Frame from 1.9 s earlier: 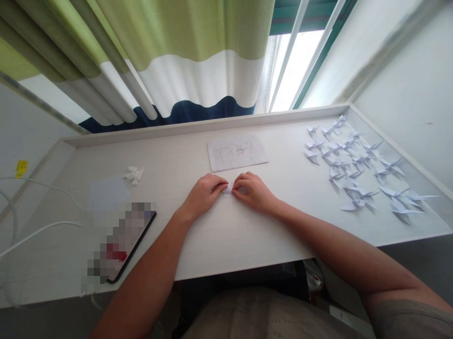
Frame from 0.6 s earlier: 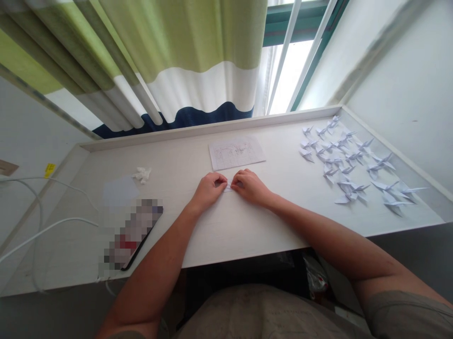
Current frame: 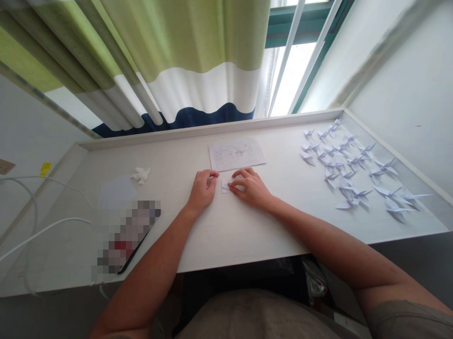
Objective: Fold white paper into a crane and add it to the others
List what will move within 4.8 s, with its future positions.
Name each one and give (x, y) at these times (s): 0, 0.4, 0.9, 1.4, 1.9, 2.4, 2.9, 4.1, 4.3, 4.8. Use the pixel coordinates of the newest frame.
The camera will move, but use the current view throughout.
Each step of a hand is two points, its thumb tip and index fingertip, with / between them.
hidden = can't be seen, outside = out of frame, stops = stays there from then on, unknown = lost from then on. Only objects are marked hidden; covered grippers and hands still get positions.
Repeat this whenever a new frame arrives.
small folded white paper: (226, 186) (226, 188) (224, 188) (224, 189) (224, 189) (226, 188) (230, 188) (233, 191) stops
left hand: (214, 179)/(219, 177) (222, 184)/(223, 182) (220, 183)/(221, 184) (221, 184)/(222, 186) (217, 181)/(219, 183) (225, 207)/(227, 191) (230, 200)/(228, 194) (230, 189)/(231, 188) (230, 188)/(229, 186) (235, 193)/(232, 190)
right hand: (229, 187)/(227, 189) (231, 190)/(227, 192) (233, 194)/(223, 192) (234, 198)/(224, 195) (233, 197)/(225, 195) (237, 197)/(227, 194) (237, 190)/(228, 181) (233, 187)/(231, 187) (232, 186)/(231, 187) (234, 187)/(239, 182)

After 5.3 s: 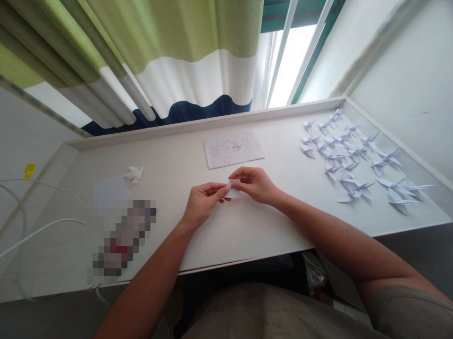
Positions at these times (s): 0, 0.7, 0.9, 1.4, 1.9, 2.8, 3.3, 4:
right hand: (228, 183)/(230, 181) (228, 187)/(230, 184) (228, 186)/(230, 180) (228, 184)/(229, 187) (229, 187)/(225, 189) (228, 186)/(230, 189) (228, 185)/(228, 187) (226, 185)/(230, 183)

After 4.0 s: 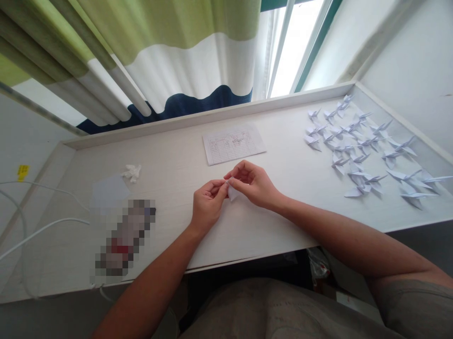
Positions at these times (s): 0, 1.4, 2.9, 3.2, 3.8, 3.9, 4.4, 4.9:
small folded white paper: (231, 189) (237, 190) (235, 180) (236, 182) (229, 175) stops
left hand: (231, 182)/(226, 184) (239, 189)/(239, 194) (225, 181)/(227, 180) (230, 189)/(229, 186) (228, 183)/(222, 183) (229, 182)/(223, 181) (231, 184)/(225, 187) (233, 184)/(229, 186)
right hand: (226, 182)/(230, 180) (228, 180)/(230, 185) (231, 173)/(235, 178) (230, 175)/(233, 180) (232, 178)/(230, 180) (232, 178)/(231, 179) (229, 180)/(229, 181) (228, 179)/(233, 179)

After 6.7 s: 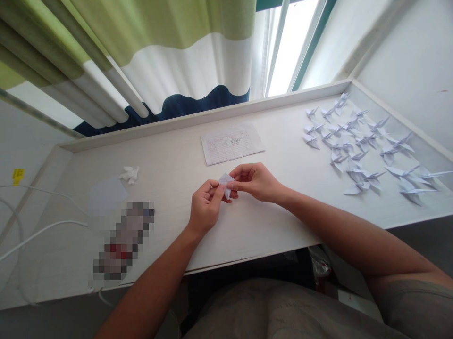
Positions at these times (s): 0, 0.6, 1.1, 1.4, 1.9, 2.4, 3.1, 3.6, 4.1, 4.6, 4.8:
left hand: (228, 183)/(227, 190) (235, 190)/(230, 195) (231, 184)/(232, 190) (227, 182)/(224, 189) (225, 182)/(224, 190) (229, 182)/(230, 190) (236, 189)/(234, 193) (236, 186)/(233, 195) (243, 194)/(237, 198) (240, 190)/(236, 198) (239, 189)/(237, 197)
right hand: (225, 188)/(228, 183) (228, 190)/(229, 184) (228, 189)/(228, 185) (227, 193)/(228, 188) (226, 197)/(228, 190) (225, 186)/(228, 183) (229, 186)/(227, 183) (225, 187)/(228, 184) (225, 185)/(235, 191) (224, 187)/(237, 192) (225, 186)/(240, 192)

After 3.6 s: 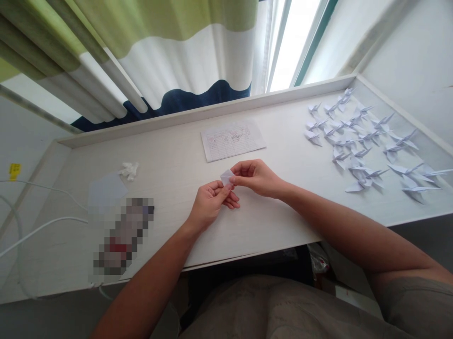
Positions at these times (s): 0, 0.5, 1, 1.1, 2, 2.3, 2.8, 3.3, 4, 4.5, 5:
small folded white paper: (227, 178) (232, 181) (230, 181) (231, 181) (233, 180) (233, 179) (234, 181) (233, 189) (227, 186) (182, 204) (111, 246)
left hand: (237, 183)/(233, 192) (243, 190)/(237, 195) (241, 186)/(236, 195) (239, 185)/(237, 194) (242, 187)/(240, 195) (240, 186)/(239, 195) (239, 186)/(237, 194) (241, 188)/(236, 200) (235, 189)/(227, 202) (185, 211)/(187, 220) (110, 249)/(127, 254)
right hand: (226, 183)/(229, 181) (226, 182)/(236, 188) (225, 184)/(238, 189) (225, 183)/(240, 188) (227, 178)/(248, 184) (227, 179)/(244, 185) (226, 181)/(237, 188) (229, 185)/(232, 188) (224, 186)/(226, 188) (174, 202)/(176, 200) (105, 250)/(134, 245)

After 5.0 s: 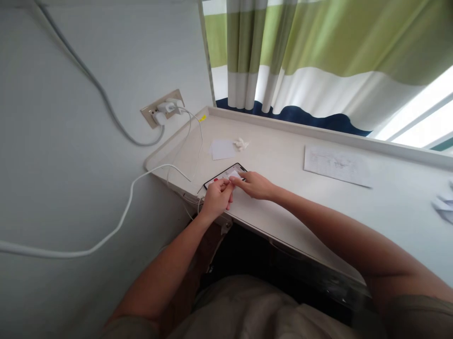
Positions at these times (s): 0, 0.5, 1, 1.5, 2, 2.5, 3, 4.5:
small folded white paper: (231, 178) (311, 181) (339, 190) (333, 197) (334, 198) (331, 200) (333, 203) (344, 193)
left hand: (239, 179)/(234, 190) (322, 185)/(306, 194) (335, 192)/(339, 189) (334, 198)/(334, 197) (334, 198)/(329, 198) (328, 198)/(331, 200) (331, 203)/(328, 207) (349, 191)/(340, 187)
right hand: (228, 178)/(236, 188) (311, 177)/(306, 175) (337, 187)/(339, 194) (339, 198)/(329, 196) (344, 201)/(340, 204) (338, 205)/(328, 203) (338, 208)/(333, 211) (350, 191)/(344, 190)

